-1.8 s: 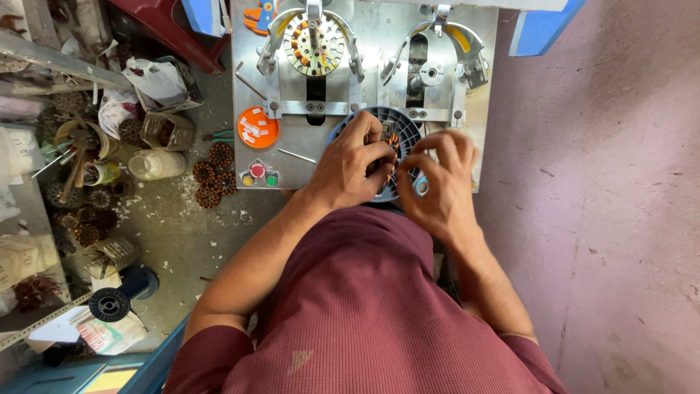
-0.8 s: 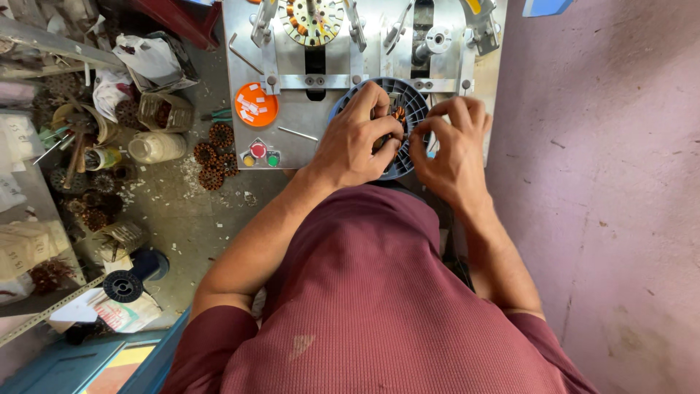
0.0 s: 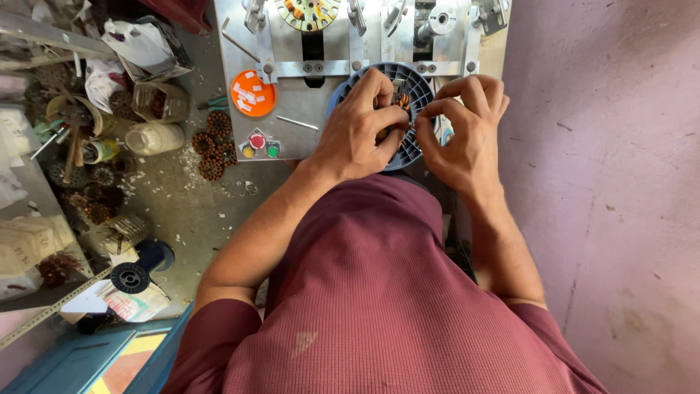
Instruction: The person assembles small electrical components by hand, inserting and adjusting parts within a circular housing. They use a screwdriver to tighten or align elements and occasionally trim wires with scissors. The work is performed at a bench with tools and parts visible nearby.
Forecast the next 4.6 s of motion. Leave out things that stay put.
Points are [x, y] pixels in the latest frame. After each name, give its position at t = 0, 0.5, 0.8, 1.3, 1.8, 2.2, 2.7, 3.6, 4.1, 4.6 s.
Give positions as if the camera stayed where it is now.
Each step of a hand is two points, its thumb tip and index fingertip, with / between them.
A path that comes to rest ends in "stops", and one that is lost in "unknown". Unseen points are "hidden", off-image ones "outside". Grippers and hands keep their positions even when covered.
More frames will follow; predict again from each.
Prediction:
copper-wound stator with metal shaft: [400, 113] [401, 112] [401, 127] [399, 151] [408, 143] [407, 132] [410, 135] [419, 137] [434, 139] [434, 139]
blue-handled scissors: [441, 120] [441, 120] [441, 120] [441, 120] [441, 120] [441, 120] [441, 120] [459, 131] [517, 172] [460, 225]
left hand: [402, 133]/[399, 125] [405, 131]/[402, 123] [405, 133]/[404, 131] [440, 98]/[431, 101] [413, 125]/[414, 119] [365, 114]/[366, 111] [380, 131]/[396, 108] [392, 135]/[393, 126] [360, 101]/[358, 99] [441, 130]/[448, 112]
right hand: [420, 129]/[423, 126] [417, 141]/[418, 137] [435, 145]/[438, 141] [422, 148]/[426, 145] [424, 133]/[446, 116] [418, 139]/[429, 133] [477, 138]/[487, 135] [450, 168]/[462, 164] [482, 220]/[475, 208] [443, 277]/[439, 260]

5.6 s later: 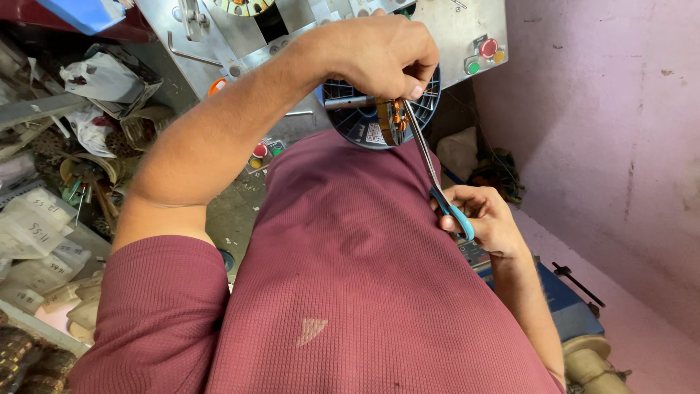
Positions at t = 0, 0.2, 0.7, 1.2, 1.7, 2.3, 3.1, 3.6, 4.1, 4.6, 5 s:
copper-wound stator with metal shaft: [393, 113] [393, 113] [392, 111] [392, 112] [380, 75] stops
blue-handled scissors: [434, 181] [434, 179] [437, 173] [436, 173] [488, 94] [437, 28] stops
short piece of thin copper wire: hidden hidden [430, 83] [431, 84] [388, 118] [317, 175] [307, 144] [309, 146] [315, 139] stops
left hand: [415, 93]/[415, 86] [415, 91]/[413, 84] [422, 85]/[420, 75] [421, 89]/[418, 80] [402, 72]/[398, 72] [319, 161]/[318, 160] [307, 161]/[305, 149] [307, 155]/[302, 145] [318, 143]/[329, 113] [315, 143]/[323, 138] [306, 148]/[301, 139]
right hand: [440, 223]/[436, 208] [439, 223]/[436, 207] [444, 214]/[437, 204] [443, 214]/[436, 203] [467, 127]/[485, 126] [422, 55]/[428, 45] [322, 140]/[302, 136] [334, 140]/[304, 142] [336, 127]/[311, 132] [337, 149]/[305, 136] [326, 127]/[317, 122]

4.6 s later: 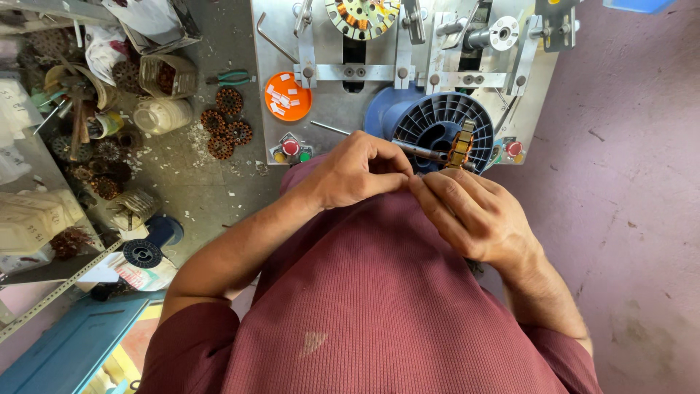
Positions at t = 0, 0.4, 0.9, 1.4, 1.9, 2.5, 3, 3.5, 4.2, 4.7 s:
short piece of thin copper wire: [410, 181] [425, 182] [408, 200] [415, 199] [396, 171] [392, 172] [391, 173] [398, 186] [397, 171] [408, 167]
left hand: [405, 181]/[409, 180] [412, 185]/[416, 177] [414, 200]/[418, 190] [409, 202]/[413, 191] [385, 169]/[386, 165] [382, 175]/[382, 170] [379, 172]/[380, 171] [383, 183]/[382, 185] [383, 171]/[382, 171] [406, 170]/[407, 162]
right hand: [430, 195]/[417, 176] [432, 176]/[439, 171] [388, 205]/[394, 186] [394, 192]/[418, 144] [424, 174]/[432, 168] [404, 174]/[398, 166] [410, 170]/[414, 165] [412, 180]/[414, 176] [435, 162]/[447, 151] [416, 171]/[417, 161]

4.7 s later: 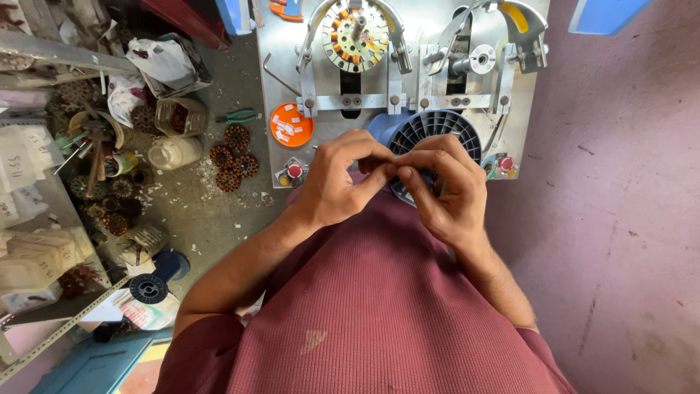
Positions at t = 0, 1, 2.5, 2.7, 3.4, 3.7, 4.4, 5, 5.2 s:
short piece of thin copper wire: [395, 165] hidden [393, 167] [397, 168] [393, 176] [395, 172] [392, 188] [391, 168] [398, 167]
left hand: [393, 169]/[394, 161] [392, 189]/[385, 178] [389, 160]/[384, 154] [387, 166]/[384, 160] [384, 182]/[390, 170] [391, 176]/[397, 164] [382, 198]/[387, 192] [380, 171]/[385, 166] [384, 171]/[388, 164]
right hand: [402, 168]/[402, 158] [391, 192]/[378, 162] [396, 171]/[400, 164] [406, 171]/[410, 164] [419, 176]/[402, 167] [416, 175]/[402, 168] [406, 181]/[405, 174] [405, 165]/[400, 160] [405, 167]/[407, 164]

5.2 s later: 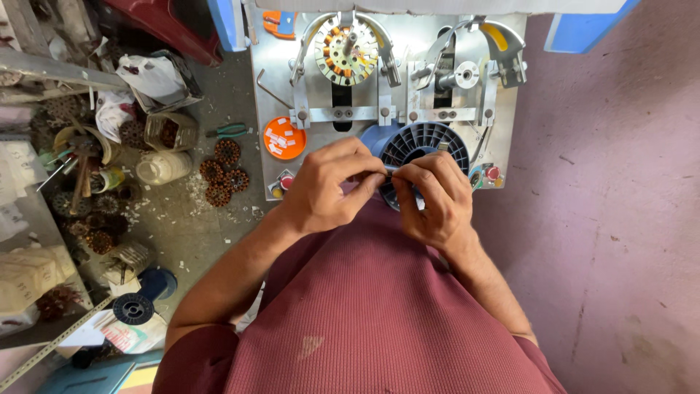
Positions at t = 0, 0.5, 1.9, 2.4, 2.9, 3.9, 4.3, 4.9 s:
copper-wound stator with metal shaft: [443, 148] [443, 148] [443, 148] [485, 212] [506, 199] [477, 209] [457, 195] [460, 186]
left hand: [376, 177]/[380, 170] [371, 178]/[379, 176] [346, 156]/[345, 153] [435, 201]/[448, 165] [445, 187]/[452, 179] [429, 199]/[435, 190] [429, 187]/[428, 182] [419, 190]/[421, 185]
right hand: [396, 174]/[398, 171] [389, 187]/[394, 183] [615, 53]/[603, 52] unknown

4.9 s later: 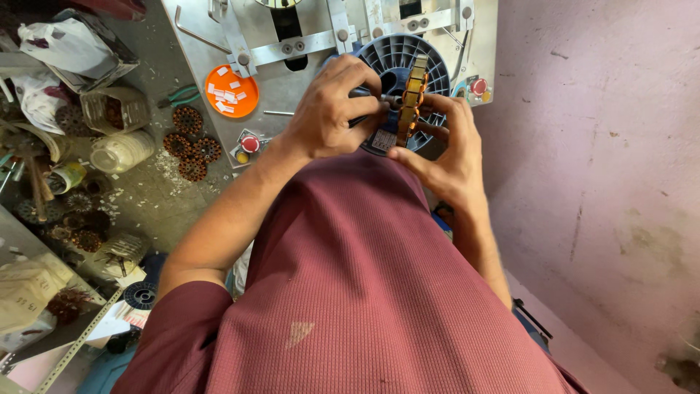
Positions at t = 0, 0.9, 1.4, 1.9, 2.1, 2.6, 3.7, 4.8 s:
copper-wound stator with metal shaft: [411, 104] [421, 108] [414, 108] [412, 106] [414, 102] [410, 89] [390, 91] [395, 98]
green-handled screwdriver: hidden hidden [479, 75] [483, 59] [479, 49] [464, 37] [464, 38] [474, 108]
left hand: [377, 119]/[377, 112] [407, 157]/[428, 51] [407, 162]/[420, 50] [412, 159]/[415, 50] [419, 156]/[414, 48] [424, 155]/[411, 43] [417, 142]/[383, 35] [408, 150]/[422, 50]
right hand: [397, 146]/[431, 98] [418, 69]/[430, 68] [457, 81]/[468, 69] [455, 68]/[471, 53] [456, 63]/[471, 47] [454, 57]/[463, 41] [450, 46]/[463, 32] [456, 107]/[558, 100]

